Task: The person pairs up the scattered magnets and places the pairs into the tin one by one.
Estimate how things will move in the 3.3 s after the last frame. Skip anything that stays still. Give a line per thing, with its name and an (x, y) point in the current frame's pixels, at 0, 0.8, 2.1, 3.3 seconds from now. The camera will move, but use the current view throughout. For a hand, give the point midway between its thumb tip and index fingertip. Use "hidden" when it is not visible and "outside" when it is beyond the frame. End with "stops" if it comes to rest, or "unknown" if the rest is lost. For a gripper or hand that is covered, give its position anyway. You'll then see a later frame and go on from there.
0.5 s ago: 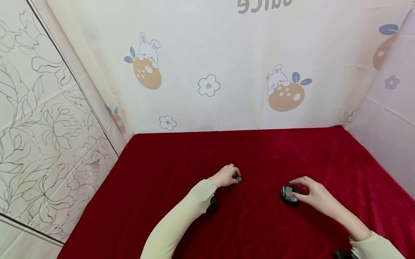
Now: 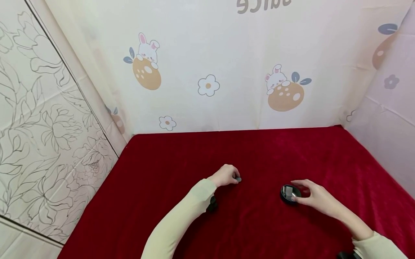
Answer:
small gray magnet pair: (239, 179) (239, 181) (271, 189) (293, 193)
left hand: (246, 181) (246, 182) (278, 191) (300, 194)

